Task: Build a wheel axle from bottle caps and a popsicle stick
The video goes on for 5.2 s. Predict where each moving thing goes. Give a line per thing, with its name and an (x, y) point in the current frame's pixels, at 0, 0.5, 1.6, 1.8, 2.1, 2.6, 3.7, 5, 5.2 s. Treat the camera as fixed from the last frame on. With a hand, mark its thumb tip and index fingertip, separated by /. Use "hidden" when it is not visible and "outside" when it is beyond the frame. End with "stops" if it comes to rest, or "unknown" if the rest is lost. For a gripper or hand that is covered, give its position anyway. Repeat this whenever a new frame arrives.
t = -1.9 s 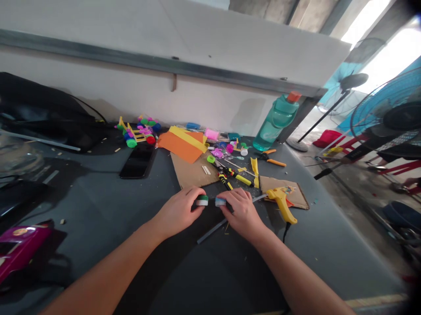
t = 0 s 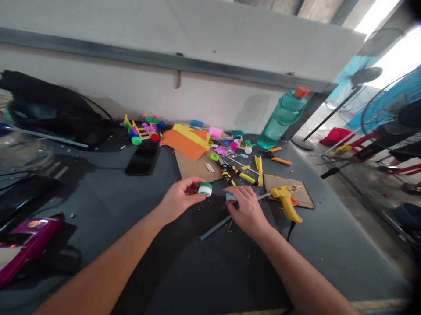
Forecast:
green and white bottle cap wheel: (205, 189) (203, 201) (202, 205) (202, 205) (202, 205) (202, 205) hidden (203, 199) (204, 199)
pair of short popsicle stick pieces: (211, 168) (211, 168) (211, 168) (209, 168) (209, 168) (211, 173) (213, 196) stops
left hand: (207, 196)/(206, 185) (204, 199)/(206, 193) (196, 189)/(202, 184) (195, 189)/(201, 183) (193, 189)/(201, 182) (193, 187)/(200, 183) (207, 198)/(205, 207) (200, 202)/(207, 195) (201, 202)/(208, 196)

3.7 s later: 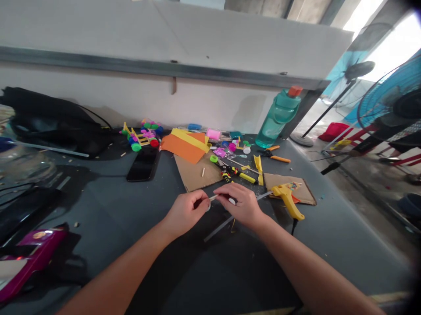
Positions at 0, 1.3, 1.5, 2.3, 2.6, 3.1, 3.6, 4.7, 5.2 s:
blue and white bottle cap wheel: (231, 202) (231, 202) (231, 202) (231, 202) (231, 202) (231, 202) (231, 202) (225, 195) (224, 198)
left hand: (209, 201)/(207, 209) (202, 205)/(208, 198) (203, 205)/(209, 198) (204, 206)/(210, 200) (208, 207)/(210, 200) (210, 204)/(213, 197) (209, 201)/(214, 198) (206, 201)/(210, 199) (206, 201)/(210, 200)
right hand: (219, 196)/(213, 196) (222, 197)/(220, 200) (222, 198)/(219, 200) (221, 197)/(219, 199) (221, 198)/(217, 200) (221, 197)/(218, 200) (221, 198)/(217, 202) (224, 200)/(220, 189) (223, 204)/(224, 197)

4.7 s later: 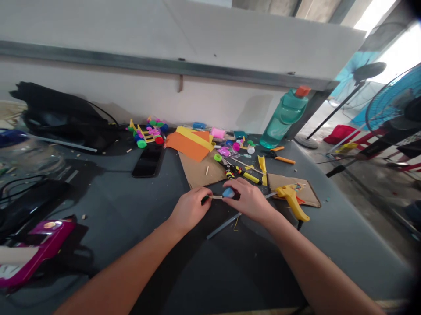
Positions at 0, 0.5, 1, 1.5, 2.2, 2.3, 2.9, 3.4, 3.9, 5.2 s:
pair of short popsicle stick pieces: (216, 197) (216, 197) (215, 197) (215, 198) (215, 197) (214, 197) (224, 185) (222, 184) (214, 190) (217, 190)
left hand: (209, 198)/(213, 197) (209, 198)/(213, 198) (209, 199)/(213, 197) (209, 198)/(213, 197) (209, 198)/(211, 184) (209, 198)/(211, 184) (208, 201)/(216, 185) (211, 194)/(217, 189) (216, 193)/(219, 194) (220, 194)/(222, 200)
right hand: (227, 198)/(224, 188) (226, 202)/(228, 195) (223, 204)/(223, 192) (221, 197)/(221, 199) (220, 195)/(220, 198) (220, 196)/(220, 198) (226, 187)/(224, 188) (222, 189)/(220, 190) (213, 197)/(213, 203) (218, 193)/(212, 191)

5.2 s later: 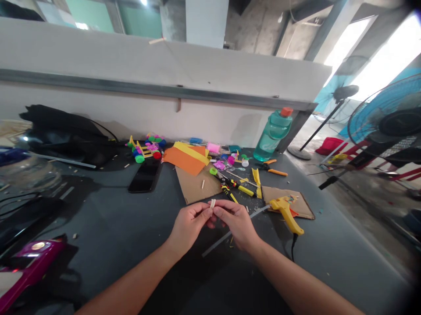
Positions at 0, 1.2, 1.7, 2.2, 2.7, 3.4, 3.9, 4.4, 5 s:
pair of short popsicle stick pieces: (212, 205) (216, 205) (217, 205) (217, 204) (215, 204) (217, 205) (197, 189) (200, 192) (199, 192)
left hand: (216, 209)/(218, 215) (217, 213)/(217, 224) (217, 212)/(218, 220) (217, 210)/(218, 219) (214, 210)/(215, 221) (212, 209)/(214, 221) (193, 196)/(196, 203) stops
right hand: (213, 208)/(208, 205) (215, 207)/(212, 208) (215, 207)/(215, 210) (215, 206)/(215, 211) (214, 208)/(212, 210) (214, 207)/(211, 207) (226, 200)/(222, 194) (281, 215)/(293, 210) unknown

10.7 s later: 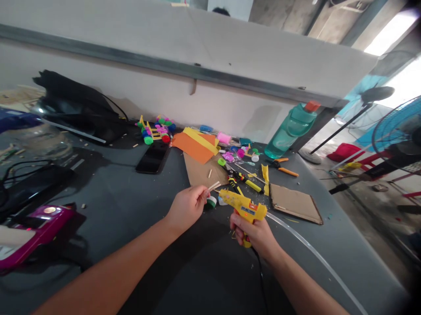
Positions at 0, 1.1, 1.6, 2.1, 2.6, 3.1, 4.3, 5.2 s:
pair of short popsicle stick pieces: (214, 186) (214, 187) (214, 187) (214, 186) (214, 186) (214, 185) (207, 181) (223, 201)
yellow hot glue gun: (246, 207) (247, 207) (249, 205) (249, 205) (250, 205) (250, 205) hidden (294, 203)
left hand: (208, 192)/(208, 199) (208, 193)/(208, 200) (208, 192)/(208, 200) (208, 192)/(209, 200) (207, 192)/(209, 200) (208, 191)/(209, 199) (204, 184)/(198, 196) (221, 202)/(213, 213)

